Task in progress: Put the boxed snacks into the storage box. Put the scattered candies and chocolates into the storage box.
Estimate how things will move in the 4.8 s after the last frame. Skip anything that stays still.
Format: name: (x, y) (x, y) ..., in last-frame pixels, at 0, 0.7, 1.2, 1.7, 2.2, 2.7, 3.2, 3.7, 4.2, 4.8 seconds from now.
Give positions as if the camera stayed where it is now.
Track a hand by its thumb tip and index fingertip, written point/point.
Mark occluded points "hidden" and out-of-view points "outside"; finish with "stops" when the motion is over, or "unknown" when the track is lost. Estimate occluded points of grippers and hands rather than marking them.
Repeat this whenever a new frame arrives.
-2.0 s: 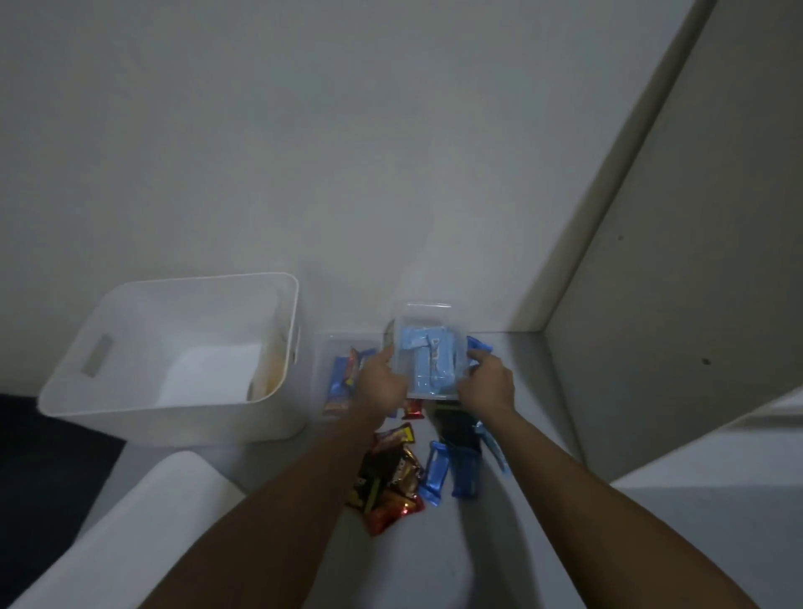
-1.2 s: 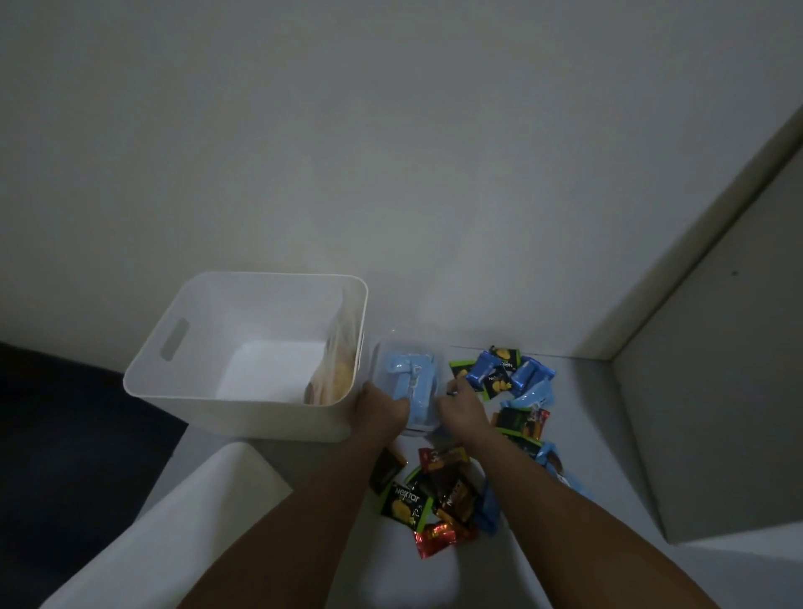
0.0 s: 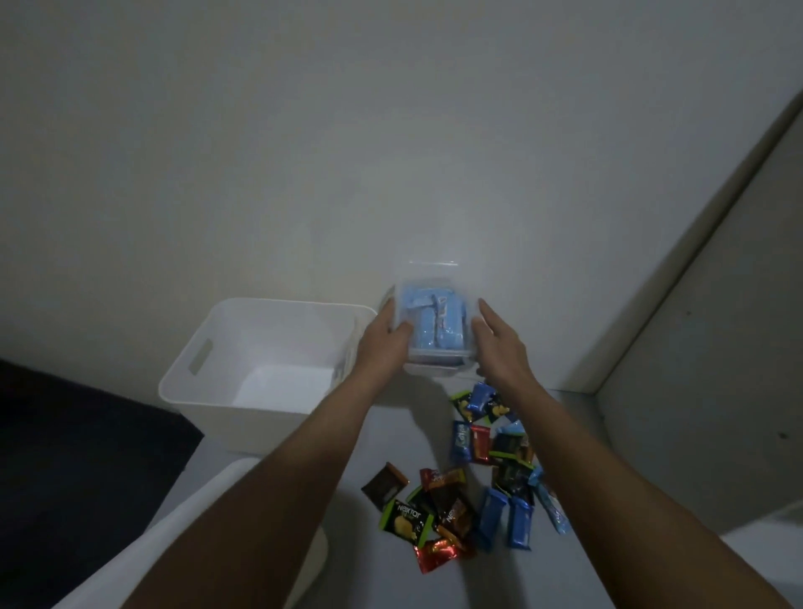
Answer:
clear box of light blue snacks: (435, 315) (269, 310) (256, 376) (256, 389) (243, 378) stops
clear box of blue and orange snacks: (437, 360) (260, 348) (254, 406) hidden hidden hidden (280, 387) stops
bunch of red, brown and black-green candies: (425, 524) (425, 524) (425, 524) (425, 524) (425, 524) (425, 524) (431, 520) (414, 520) (411, 518) (408, 407)
bunch of blue and black-green candies: (517, 502) (517, 502) (517, 502) (517, 502) (517, 502) (517, 502) (514, 508) (510, 496) (519, 504) (456, 370)
left hand: (406, 317)/(403, 293) (220, 310)/(223, 290) (217, 375)/(221, 383) (187, 349)/(198, 339) (189, 348)/(187, 328) (328, 344)/(329, 323) (458, 511)/(434, 452) (470, 563)/(450, 497) (449, 527)/(444, 511) (424, 418)/(423, 396)
right hand: (478, 315)/(481, 297) (287, 305)/(299, 286) (272, 378)/(280, 362) (260, 394)/(279, 362) (256, 378)/(285, 351) (369, 340)/(377, 345) (483, 487)/(498, 456) (485, 524)/(504, 475) (533, 528)/(522, 514) (461, 396)/(454, 380)

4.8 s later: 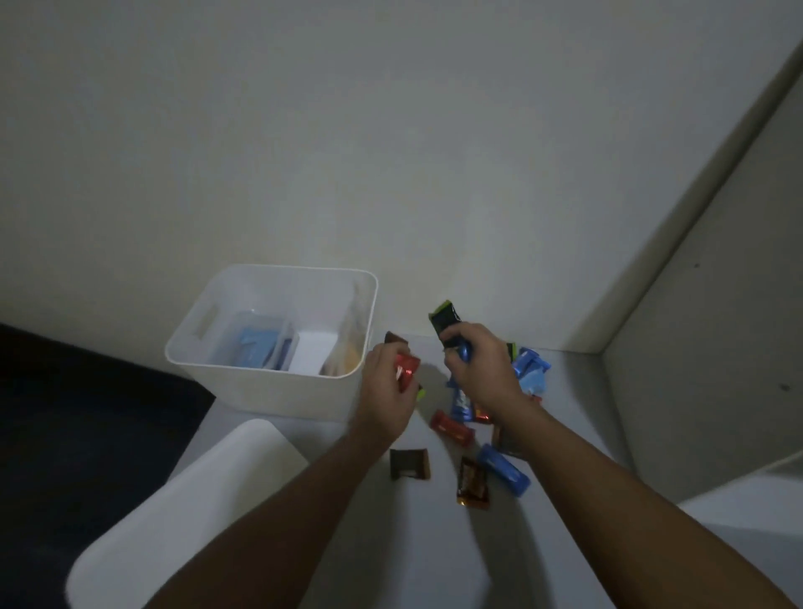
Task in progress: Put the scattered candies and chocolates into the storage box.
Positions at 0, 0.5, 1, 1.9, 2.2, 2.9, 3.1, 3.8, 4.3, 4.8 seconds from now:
bunch of red, brown and black-green candies: (403, 367) (287, 318) (302, 358) (302, 358) (302, 358) (302, 358) (302, 358) hidden hidden hidden
bunch of blue and black-green candies: (452, 330) (334, 297) (319, 343) (319, 343) (319, 343) (319, 343) (319, 343) hidden hidden hidden
bunch of brown, gold and red chocolates: (449, 462) (449, 462) (449, 462) (449, 462) (454, 455) (450, 448) (437, 416) (287, 341) (264, 351) hidden
bunch of black-green and orange candies: (503, 402) (503, 402) (503, 402) (503, 402) (505, 410) (518, 419) (505, 400) (320, 304) (302, 351) (302, 351)
left hand: (412, 375)/(411, 354) (280, 315)/(268, 302) (263, 285)/(279, 302) (461, 502)/(426, 417) (498, 483)/(468, 421) (463, 451)/(451, 447) (451, 415)/(439, 414) (258, 279)/(277, 306) (365, 316)/(363, 319) (505, 487)/(477, 427)
right hand: (451, 353)/(443, 338) (307, 299)/(310, 294) (343, 274)/(341, 281) (473, 452)/(501, 390) (491, 431)/(497, 399) (514, 434)/(511, 425) (499, 409)/(495, 398) (298, 291)/(306, 281) (421, 320)/(429, 321) (544, 464)/(583, 447)

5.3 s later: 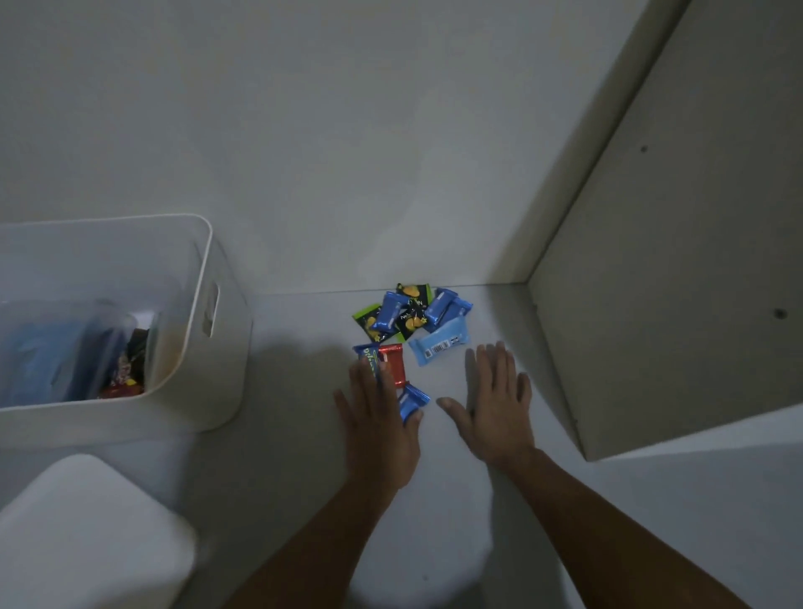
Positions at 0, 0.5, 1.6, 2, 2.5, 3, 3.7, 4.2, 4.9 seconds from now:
bunch of blue and red wafer candies: (390, 375) (385, 340) (219, 251) (108, 303) (112, 340) (116, 376) (116, 376) (116, 376) hidden
bunch of light blue and dark blue candies: (438, 334) (433, 328) (278, 205) (145, 252) (147, 289) (148, 321) (148, 321) (148, 321) hidden
blue candy and black-green packet bunch: (381, 315) (381, 315) (381, 315) (381, 315) (381, 315) (369, 315) (384, 326) (363, 308) (59, 284)
bunch of black-yellow packets and blue candy: (415, 298) (415, 298) (415, 298) (415, 298) (415, 298) (415, 298) (419, 316) (416, 314) (193, 244)
left hand: (420, 419)/(382, 369) (404, 354)/(391, 319) (198, 265)/(191, 259) (87, 296)/(67, 304) (24, 227)/(67, 239) (359, 306)/(339, 283) (370, 332)/(370, 319) (348, 315)/(348, 308) (17, 291)/(28, 273)
right hand: (442, 393)/(481, 346) (423, 348)/(431, 314) (236, 210)/(282, 213) (26, 202)/(126, 226) (183, 164)/(208, 212) (421, 281)/(442, 277) (405, 324)/(414, 300) (407, 317)/(405, 306) (100, 256)/(112, 239)

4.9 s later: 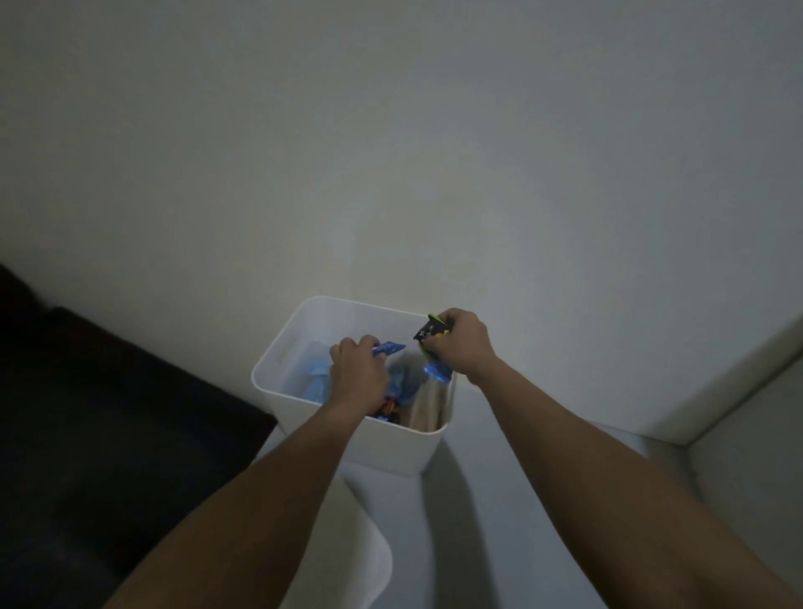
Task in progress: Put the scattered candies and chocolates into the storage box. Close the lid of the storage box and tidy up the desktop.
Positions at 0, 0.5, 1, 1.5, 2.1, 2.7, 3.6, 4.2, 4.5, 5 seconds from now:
white storage box lid: (339, 552) (339, 552) (339, 552) (298, 579) (289, 581) (190, 498) (323, 359) (377, 353) (379, 356) (381, 360)
blue candy and black-green packet bunch: (386, 349) (360, 390) hidden hidden hidden hidden hidden hidden hidden hidden
bunch of black-yellow packets and blue candy: (434, 339) (388, 370) (388, 370) (388, 370) (388, 370) (388, 370) hidden hidden hidden hidden
left hand: (375, 349)/(374, 339) (311, 352)/(312, 350) (238, 427)/(226, 453) (182, 572)/(146, 541) outside/(100, 597) (46, 530)/outside (213, 365)/(193, 336) (300, 331)/(280, 302) (308, 330)/(287, 303) (299, 332)/(289, 315)
right hand: (429, 344)/(433, 335) (393, 346)/(392, 337) (320, 434)/(326, 435) (324, 538)/(331, 476) (319, 567)/(328, 527) (253, 487)/(260, 450) (384, 375)/(393, 361) (422, 383)/(432, 382) (425, 383)/(440, 377) (425, 380)/(445, 365)

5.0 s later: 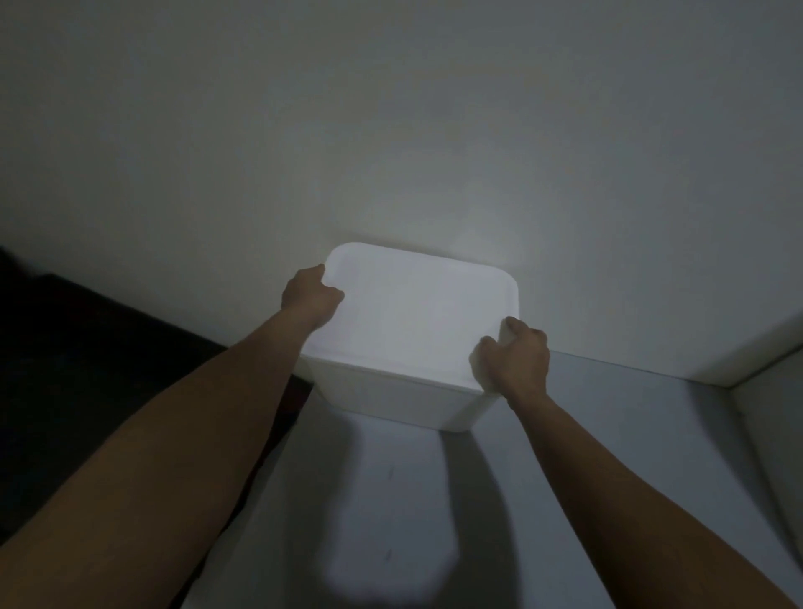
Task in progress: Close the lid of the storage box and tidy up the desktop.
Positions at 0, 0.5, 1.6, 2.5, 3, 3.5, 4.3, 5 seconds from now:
left hand: (340, 291)/(324, 272) (344, 306)/(316, 281) (407, 326)/(387, 293) (398, 294)/(374, 266) (399, 294)/(385, 264) (403, 287)/(394, 267) (403, 339)/(365, 290) (397, 384)/(366, 310)
right hand: (490, 339)/(507, 322) (503, 351)/(514, 337) (459, 348)/(496, 320) (463, 303)/(501, 284) (454, 299)/(467, 271) (456, 296)/(466, 269) (442, 330)/(481, 296) (433, 385)/(467, 328)

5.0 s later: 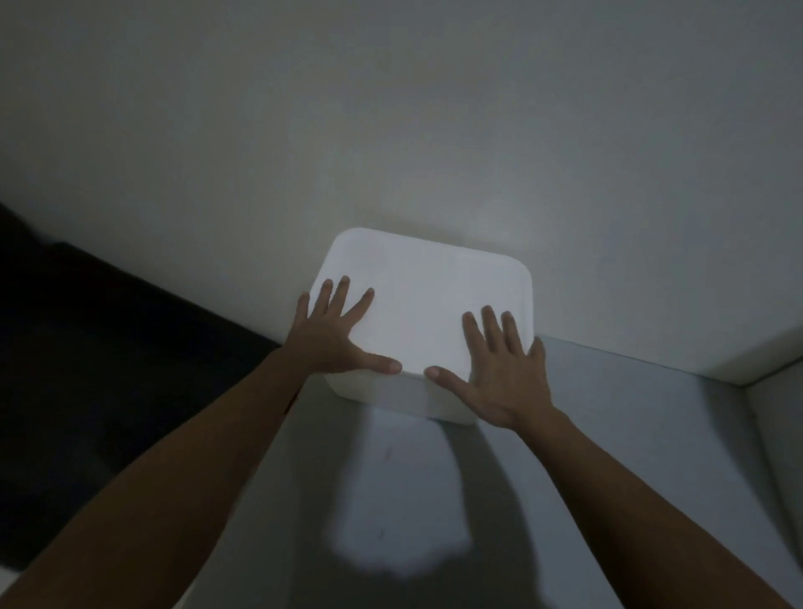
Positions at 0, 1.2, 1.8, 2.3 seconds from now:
white storage box: (408, 393) (411, 383) (417, 379) (418, 377)
white storage box lid: (420, 305) (429, 308) (435, 303) (436, 300)
left hand: (397, 365)/(369, 288) (332, 281)/(333, 277) (339, 275)/(339, 267) (345, 267)/(337, 259)
right hand: (434, 368)/(473, 311) (538, 341)/(544, 319) (543, 336)/(556, 311) (543, 335)/(553, 309)

